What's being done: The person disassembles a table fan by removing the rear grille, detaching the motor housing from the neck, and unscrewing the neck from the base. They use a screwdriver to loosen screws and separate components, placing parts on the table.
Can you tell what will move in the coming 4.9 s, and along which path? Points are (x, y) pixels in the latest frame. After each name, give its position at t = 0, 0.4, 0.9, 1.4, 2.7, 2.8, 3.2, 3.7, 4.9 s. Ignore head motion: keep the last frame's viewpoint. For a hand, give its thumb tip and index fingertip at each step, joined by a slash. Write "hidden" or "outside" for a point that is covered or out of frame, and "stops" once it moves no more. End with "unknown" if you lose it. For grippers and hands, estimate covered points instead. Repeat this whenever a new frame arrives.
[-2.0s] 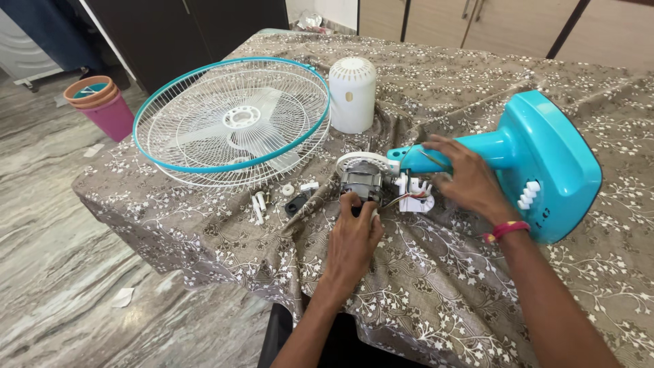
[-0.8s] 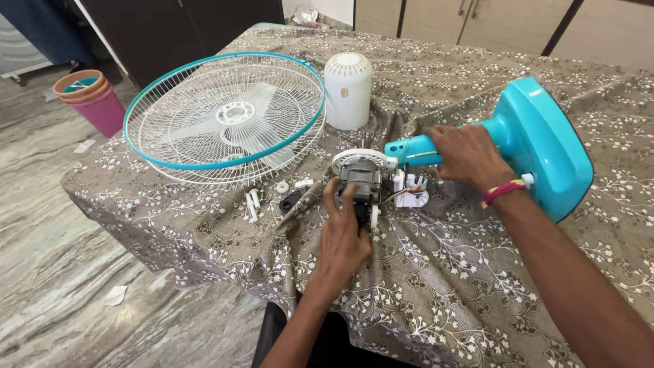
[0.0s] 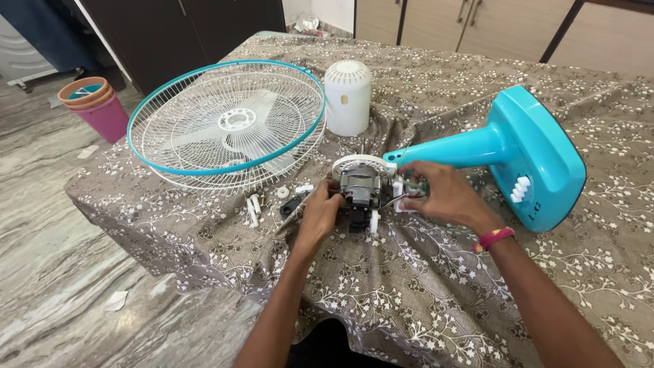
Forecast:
turquoise fan base with neck: (506, 147) (506, 147) (506, 147) (504, 142) (516, 140) (514, 140) (518, 142) (502, 146) (498, 145)
fan motor with white round plate: (361, 184) (363, 187) (369, 187) (375, 180) (353, 180) (354, 181) (360, 172) (356, 187) (350, 176)
green-handled screwdriver: (417, 185) (422, 189) (425, 182) (444, 164) (450, 152) (449, 152) (455, 153) (444, 168) (408, 176)
left hand: (338, 201)/(338, 192) (335, 219)/(334, 173) (341, 213)/(392, 187) (345, 207)/(397, 180) (326, 147)/(351, 155) (331, 148)/(352, 158) (341, 141)/(359, 148) (346, 156)/(353, 173) (334, 145)/(350, 159)
right hand: (400, 210)/(402, 175) (407, 211)/(399, 170) (416, 204)/(406, 165) (446, 175)/(439, 137) (440, 154)/(450, 122) (441, 156)/(448, 123) (446, 156)/(455, 123) (447, 173)/(443, 140) (392, 199)/(405, 184)

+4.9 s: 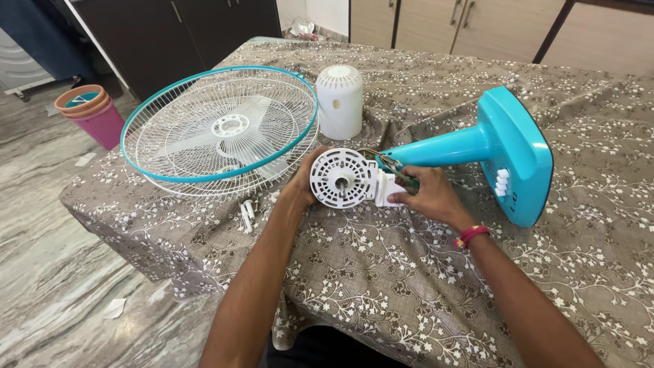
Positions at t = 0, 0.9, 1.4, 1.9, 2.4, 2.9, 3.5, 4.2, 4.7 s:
green-handled screwdriver: (402, 177) (415, 167) (419, 173) (424, 170) (414, 179) (415, 177) (462, 159) (453, 209) (437, 218)
left hand: (329, 148)/(345, 161) (330, 151)/(343, 163) (338, 159)/(346, 172) (338, 161)/(348, 174) (343, 159)/(350, 175) (341, 164)/(332, 179) (371, 196)/(381, 171) (372, 201)/(377, 173) (375, 202)/(377, 154)
right hand: (387, 201)/(399, 186) (395, 173)/(393, 183) (396, 183)/(407, 173) (405, 180)/(415, 173) (393, 196)/(404, 176) (393, 189)/(408, 173) (445, 152)/(448, 160) (430, 191)/(437, 186) (441, 154)/(438, 147)

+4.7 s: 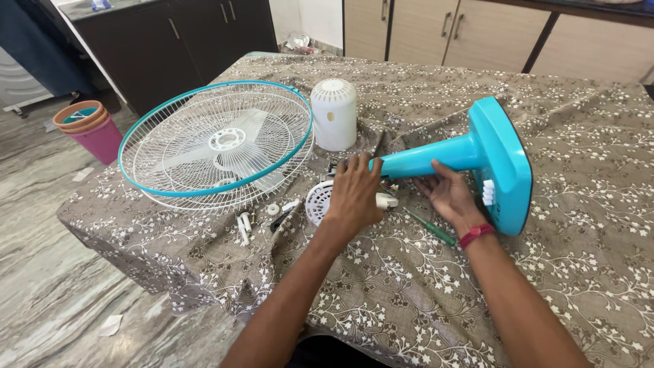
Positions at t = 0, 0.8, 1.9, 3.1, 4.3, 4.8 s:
turquoise fan base with neck: (479, 154) (485, 151) (495, 152) (509, 168) (490, 165) (505, 158)
left hand: (371, 211)/(371, 164) (378, 207)/(398, 185) (382, 190)/(388, 186) (382, 199)/(383, 186) (380, 183)/(373, 184) (374, 189)/(367, 165)
right hand: (434, 163)/(431, 156) (442, 160)/(435, 154) (455, 158)/(445, 151) (467, 162)/(483, 161) (448, 158)/(468, 160) (463, 154)/(461, 158)

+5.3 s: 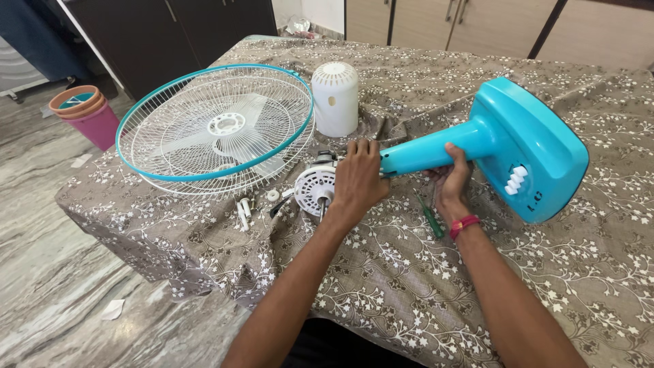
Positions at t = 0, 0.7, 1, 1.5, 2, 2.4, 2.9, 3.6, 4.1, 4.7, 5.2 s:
fan motor with white round plate: (325, 187) (330, 194) (331, 201) (328, 201) (327, 201) (327, 201) (326, 201) (329, 199) (329, 203) (331, 201) (328, 196)
left hand: (375, 180)/(370, 149) (351, 198)/(350, 169) (373, 197)/(349, 150) (369, 170)/(360, 165) (356, 166)/(357, 144) (360, 162)/(367, 144) (355, 161)/(352, 160) (354, 156)/(352, 154) (360, 209)/(351, 158) (347, 195)/(351, 173) (365, 201)/(355, 169)
right hand: (451, 145)/(442, 149) (449, 149)/(437, 150) (451, 148)/(438, 145) (451, 149)/(441, 135) (456, 152)/(444, 132) (460, 147)/(450, 134) (456, 149)/(446, 131) (455, 146)/(442, 135) stops

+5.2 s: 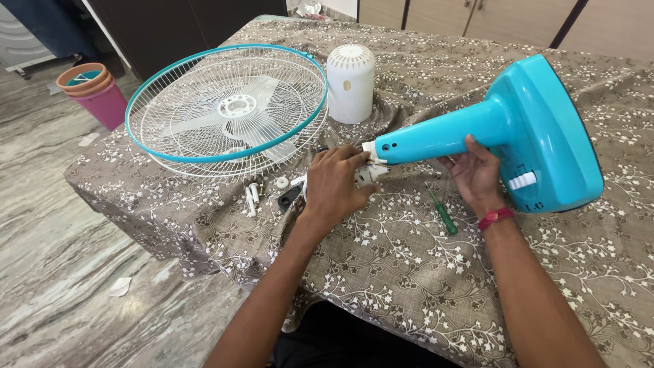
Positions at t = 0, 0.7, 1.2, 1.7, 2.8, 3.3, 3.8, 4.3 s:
fan motor with white round plate: (338, 183) (329, 184) (327, 185) (327, 185) (326, 185) (325, 183) (324, 181) (333, 184)
left hand: (376, 190)/(367, 156) (386, 181)/(363, 152) (400, 175)/(380, 139) (393, 176)/(378, 141) (392, 176)/(377, 143) (391, 173)/(378, 141) (382, 176)/(374, 130) (278, 148)/(273, 150)
right hand: (469, 137)/(458, 129) (469, 139)/(459, 130) (471, 138)/(463, 130) (471, 139)/(464, 133) (483, 130)/(430, 157) (397, 164)/(382, 165) stops

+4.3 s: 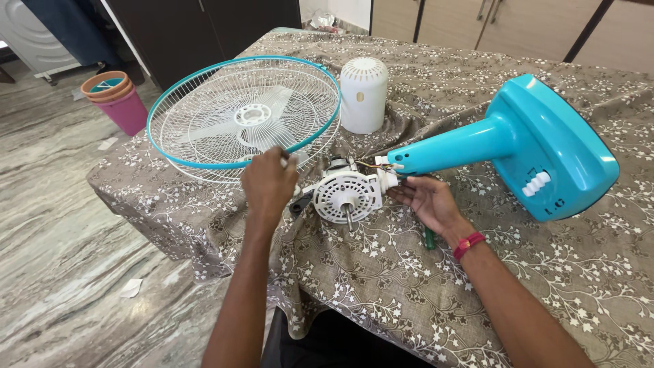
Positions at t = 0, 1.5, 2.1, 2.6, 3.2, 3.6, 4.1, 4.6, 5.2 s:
left hand: (294, 158)/(289, 159) (409, 201)/(422, 186) (403, 207)/(415, 193) (405, 203)/(413, 192) (407, 207)/(412, 196) (408, 207)/(410, 200) (413, 203)/(414, 196) (409, 206)/(411, 198) (407, 205)/(411, 196)
right hand: (412, 178)/(396, 174) (419, 168)/(413, 188) (431, 200)/(426, 206) (425, 203)/(424, 195) (426, 200)/(422, 195) (426, 207)/(426, 198) (429, 191)/(423, 204) (427, 204)/(427, 192) (425, 196)/(422, 201)

